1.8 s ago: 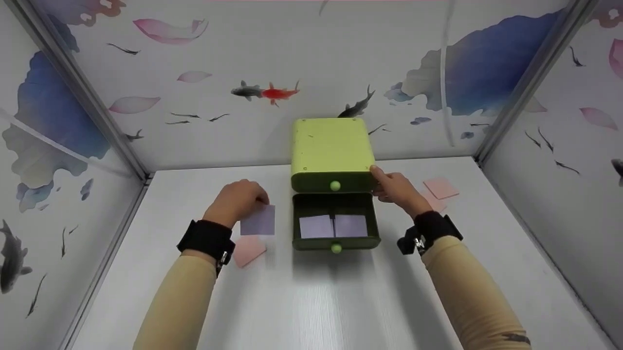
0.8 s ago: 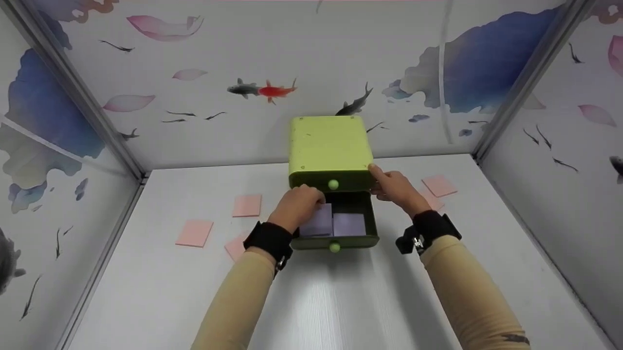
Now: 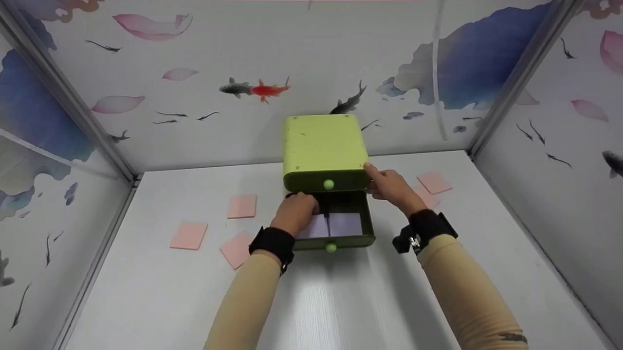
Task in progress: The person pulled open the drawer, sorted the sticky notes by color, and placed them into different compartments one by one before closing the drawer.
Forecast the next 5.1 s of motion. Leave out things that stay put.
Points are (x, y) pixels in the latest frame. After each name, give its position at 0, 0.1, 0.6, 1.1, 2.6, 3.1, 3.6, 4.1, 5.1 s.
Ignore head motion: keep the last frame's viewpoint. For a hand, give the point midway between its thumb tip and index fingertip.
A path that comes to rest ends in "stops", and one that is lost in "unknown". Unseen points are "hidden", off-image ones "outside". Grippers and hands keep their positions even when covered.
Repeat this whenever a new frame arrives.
green drawer with round knob: (330, 223) (330, 223) (330, 223) (330, 223) (330, 223) (330, 222) (329, 218) (328, 209) (327, 196)
left hand: (314, 215) (315, 215) (320, 214) (288, 198) (296, 179) stops
right hand: (370, 173) (370, 174) (369, 174) (370, 178) (342, 270) (331, 255) (331, 247) (329, 230) (329, 207)

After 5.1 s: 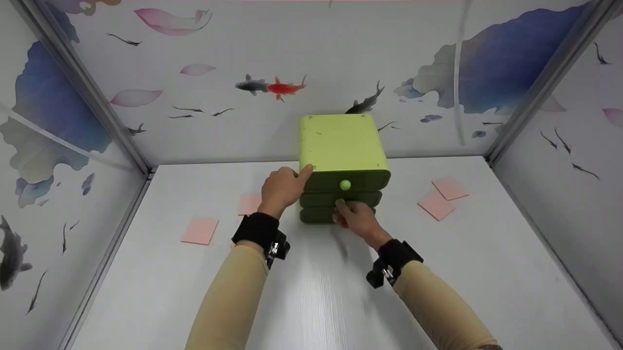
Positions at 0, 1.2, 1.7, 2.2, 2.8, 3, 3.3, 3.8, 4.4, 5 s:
green drawer with round knob: (335, 216) (335, 216) (338, 215) (338, 219) (339, 226) (339, 230) (340, 234) (341, 241) stops
left hand: (309, 180) (312, 191) (313, 193) (312, 193) (312, 193) (312, 193) (312, 193) (312, 194) (312, 188) (311, 181)
right hand: (341, 209) (339, 225) (339, 224) (340, 231) (342, 245) (341, 253) (342, 261) (343, 275) (361, 286) (415, 240)

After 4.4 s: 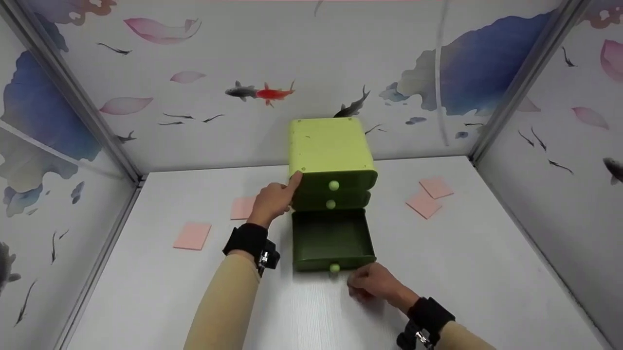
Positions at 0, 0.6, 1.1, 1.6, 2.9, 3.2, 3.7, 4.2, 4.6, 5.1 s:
pink sticky note pad: (423, 204) (423, 204) (422, 201) (422, 201) (411, 222) (411, 223) (413, 235) (401, 226) (392, 222) (366, 224)
right hand: (353, 284) (404, 237) (416, 216) (417, 220) (414, 225) (414, 227) (422, 226) (408, 213) (396, 209) (369, 212)

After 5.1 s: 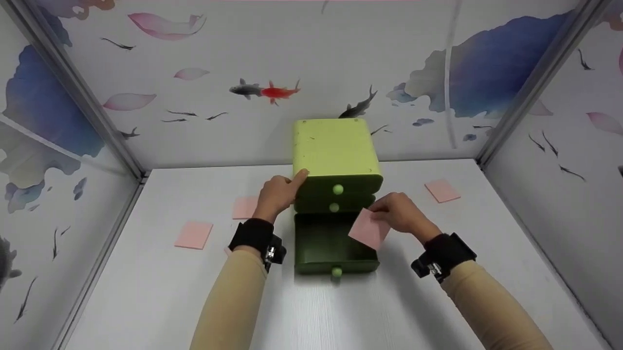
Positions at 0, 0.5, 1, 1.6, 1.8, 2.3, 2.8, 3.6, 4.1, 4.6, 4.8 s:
pink sticky note pad: (370, 228) (347, 238) (346, 247) stops
right hand: (373, 215) (351, 224) (346, 235) (351, 240) (351, 240) (364, 232) (396, 229) (429, 223) (427, 217) (424, 221) (422, 221)

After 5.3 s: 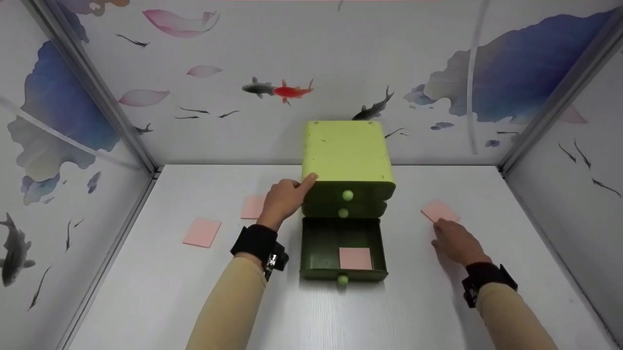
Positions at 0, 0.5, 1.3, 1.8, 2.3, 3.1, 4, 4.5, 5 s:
pink sticky note pad: (440, 213) (434, 218) (430, 234) (429, 240) (428, 246) (404, 239) (360, 247) (355, 254) (355, 254)
right hand: (436, 234) (433, 234) (433, 237) (432, 242) (435, 233) (405, 225) (358, 234) (353, 243) (354, 242)

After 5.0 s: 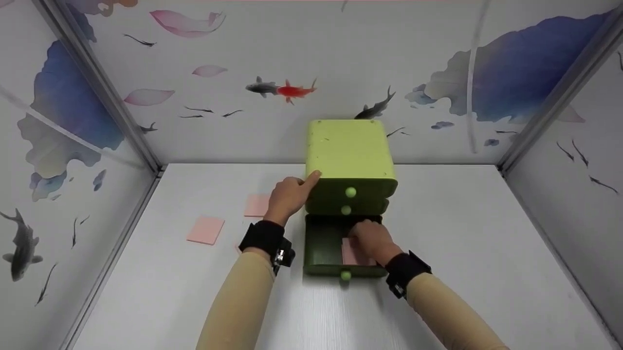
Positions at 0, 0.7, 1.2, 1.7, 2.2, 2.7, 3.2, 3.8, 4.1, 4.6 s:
pink sticky note pad: (238, 249) (238, 249) (238, 249) (238, 249) (238, 249) (259, 261) (263, 259) stops
left hand: (316, 187) (316, 187) (302, 188) (266, 230) (260, 251) (262, 251) (264, 245) (262, 235) (262, 230) (272, 219)
right hand: (356, 239) (375, 230) (404, 205) (400, 184) (395, 179) stops

